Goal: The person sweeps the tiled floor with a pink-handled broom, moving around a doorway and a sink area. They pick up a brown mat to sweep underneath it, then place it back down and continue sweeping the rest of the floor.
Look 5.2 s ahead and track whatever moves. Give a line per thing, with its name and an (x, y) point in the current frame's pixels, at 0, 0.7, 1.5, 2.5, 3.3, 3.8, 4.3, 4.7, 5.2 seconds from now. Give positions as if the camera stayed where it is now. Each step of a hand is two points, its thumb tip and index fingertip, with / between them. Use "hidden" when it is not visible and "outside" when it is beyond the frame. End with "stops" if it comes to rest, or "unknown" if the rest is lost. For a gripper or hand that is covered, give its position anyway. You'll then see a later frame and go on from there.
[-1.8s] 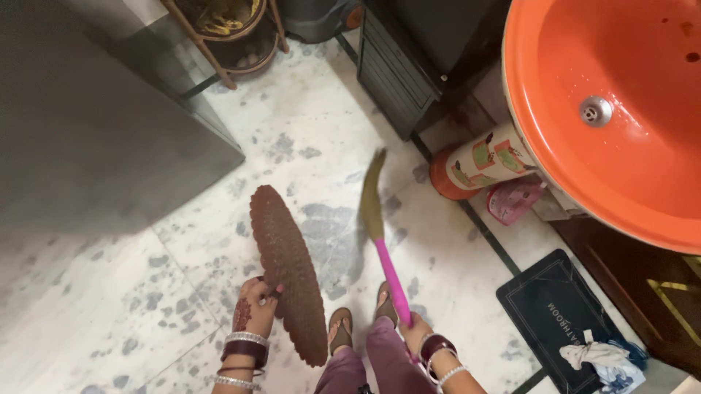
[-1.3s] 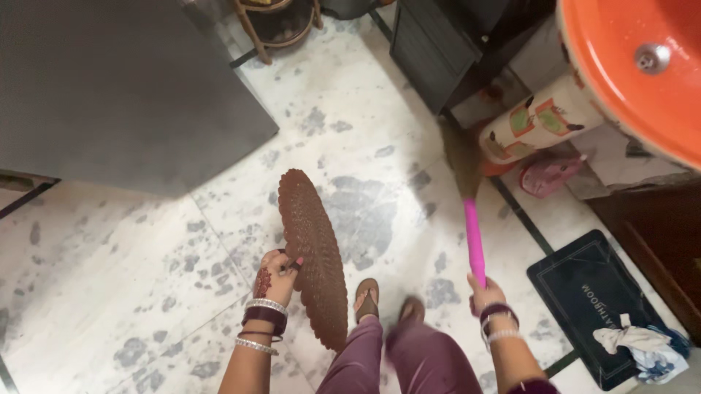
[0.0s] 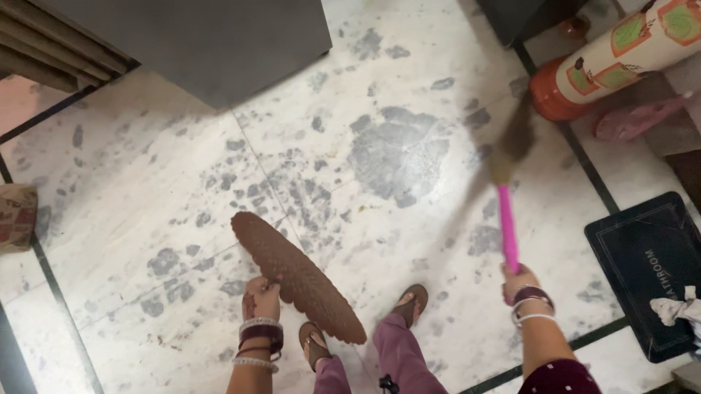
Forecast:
pink-handled grass broom: (503, 188) (342, 188) (273, 269) (255, 285) (523, 297) (460, 186) (319, 292) (318, 229) (453, 132)
round brown scalloped mat: (298, 277) (238, 324) (219, 346) (176, 373) (251, 327) (310, 253) (427, 178) (534, 203) (519, 225)
left hand: (278, 279)/(274, 287) (219, 342)/(215, 342) (193, 366)/(188, 371) (156, 389)/(163, 391) (229, 337)/(230, 342) (281, 267)/(283, 266) (421, 204)/(419, 199) (439, 194)/(438, 189) (369, 179)/(373, 174)
right hand: (500, 264)/(502, 268) (392, 291)/(407, 286) (319, 338)/(335, 336) (312, 351)/(333, 352) (485, 331)/(479, 345) (461, 259)/(470, 268) (388, 348)/(405, 331) (398, 332)/(413, 325) (447, 246)/(443, 267)

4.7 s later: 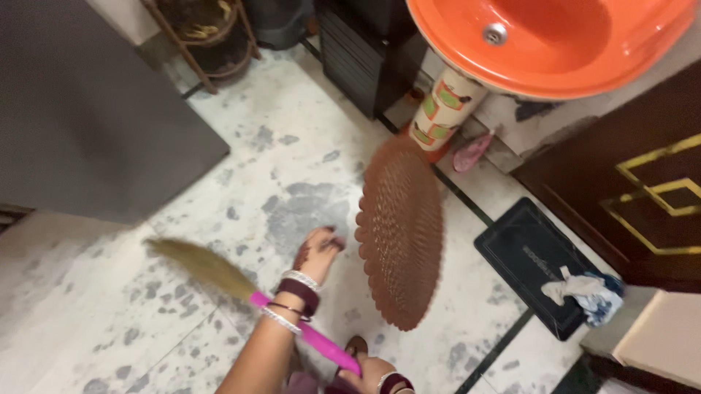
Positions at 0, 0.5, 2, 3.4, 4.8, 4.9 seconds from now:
pink-handled grass broom: (257, 299) (350, 194) (311, 50) (330, 53) (279, 67) (272, 73)
round brown scalloped mat: (402, 232) (452, 253) stops
left hand: (336, 243)/(335, 239) (292, 245)/(295, 241) (255, 157)/(255, 155) (247, 116)/(247, 118) (241, 146)/(246, 145) (242, 149)/(246, 146)
right hand: (343, 372)/(359, 363) (367, 283)/(370, 302) (305, 100)/(301, 110) (353, 100)/(357, 109) (328, 85)/(338, 86) (328, 83)/(338, 83)

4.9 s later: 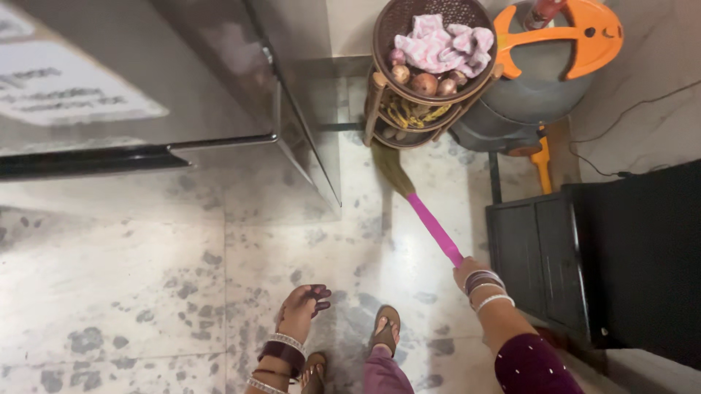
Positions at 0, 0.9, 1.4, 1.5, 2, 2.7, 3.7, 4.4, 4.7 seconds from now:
pink-handled grass broom: (412, 197) (461, 267) (463, 289) (462, 280) (489, 275) (401, 207) (372, 141) (405, 283) (454, 270)
left hand: (315, 294)/(322, 287) (312, 298)/(320, 289) (252, 329)/(257, 321) (240, 324)/(248, 320) (257, 318)/(254, 306) (341, 251)/(327, 235) (325, 258)/(315, 251) (296, 373)/(288, 359) outside
right hand: (456, 268)/(466, 269) outside outside outside (481, 309)/(480, 319) (453, 293)/(453, 307) (395, 177)/(402, 178) (482, 339)/(468, 312) outside/(579, 343)

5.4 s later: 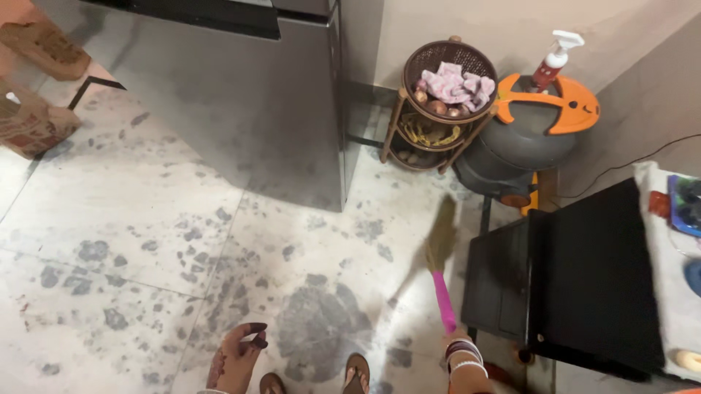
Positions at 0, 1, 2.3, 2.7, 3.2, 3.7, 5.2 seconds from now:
pink-handled grass broom: (438, 275) (255, 268) (241, 283) (170, 246) (298, 258) (367, 367) (315, 239)
left hand: (260, 338)/(259, 328) (209, 365)/(210, 353) (205, 373)/(206, 363) (217, 367)/(216, 356) (237, 355)/(235, 354) (243, 376)/(242, 375) (192, 305)/(188, 295)
right hand: (439, 333)/(450, 335) (309, 375)/(326, 357) (262, 355)/(277, 364) (249, 317)/(265, 322) (336, 376)/(346, 382) outside (300, 309)/(309, 321)

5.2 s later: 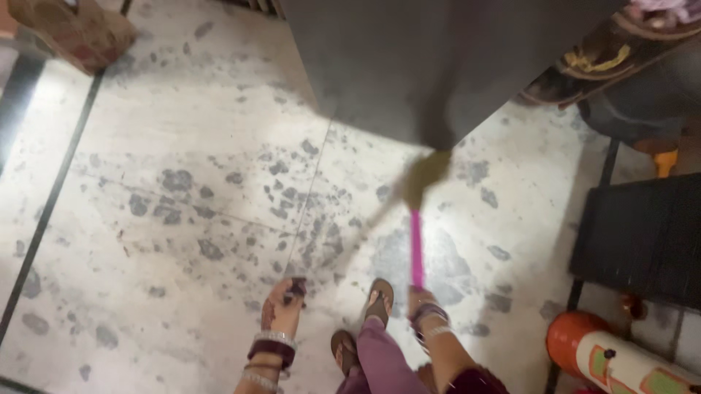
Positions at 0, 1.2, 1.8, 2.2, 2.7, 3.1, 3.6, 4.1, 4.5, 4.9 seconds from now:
pink-handled grass broom: (415, 213) (314, 129) (198, 169) (314, 125) (203, 168) (332, 123) (344, 70) (315, 102) (239, 181) (296, 103)
left hand: (301, 290)/(294, 278) (209, 249)/(211, 243) (161, 248)/(167, 246) (175, 232)/(179, 229) (212, 202)/(215, 202) (232, 174)/(235, 175) (248, 160)/(250, 161) (249, 160)/(252, 161) (225, 193)/(228, 192) (213, 230)/(217, 227)
right hand: (401, 290)/(409, 303) (330, 210)/(341, 230) (268, 230)/(290, 234) (319, 184)/(333, 205) (284, 217)/(298, 221) (318, 175)/(315, 185) (352, 92)/(354, 103) (354, 145)/(370, 157) (306, 191)/(319, 190) (353, 173)/(370, 183)

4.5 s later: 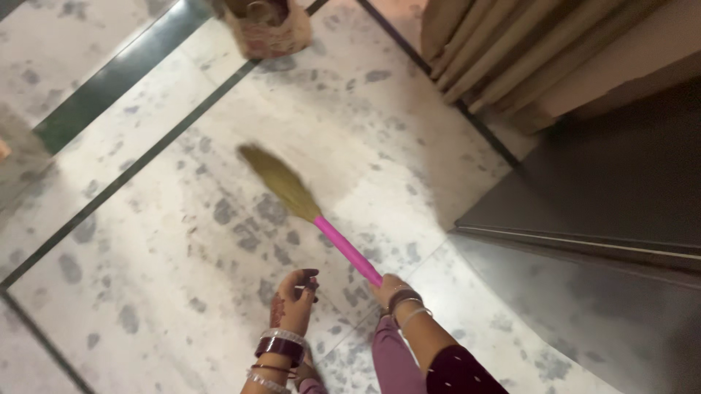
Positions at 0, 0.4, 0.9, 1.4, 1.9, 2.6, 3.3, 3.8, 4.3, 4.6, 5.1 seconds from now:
pink-handled grass broom: (320, 221) (425, 189) (297, 232) (395, 252) (279, 246) (454, 235) (364, 120) (446, 99) (402, 103) (349, 93) (277, 81)
left hand: (315, 279)/(316, 272) (279, 303)/(282, 296) (217, 341)/(223, 331) (198, 347)/(204, 336) (221, 347)/(226, 337) (305, 284)/(302, 284) (248, 169)/(248, 169) (237, 103)/(237, 110) (237, 129)/(226, 111) (203, 162)/(196, 136) (131, 141)/(122, 119)
right hand: (376, 284)/(387, 286) (431, 303)/(438, 318) (327, 311)/(345, 320) (363, 336)/(361, 361) (306, 340)/(312, 352) (427, 290)/(427, 308) (374, 219)/(380, 231) (403, 131)/(404, 135) (343, 119)/(343, 125) (291, 111)/(290, 117) (226, 98)/(226, 104)

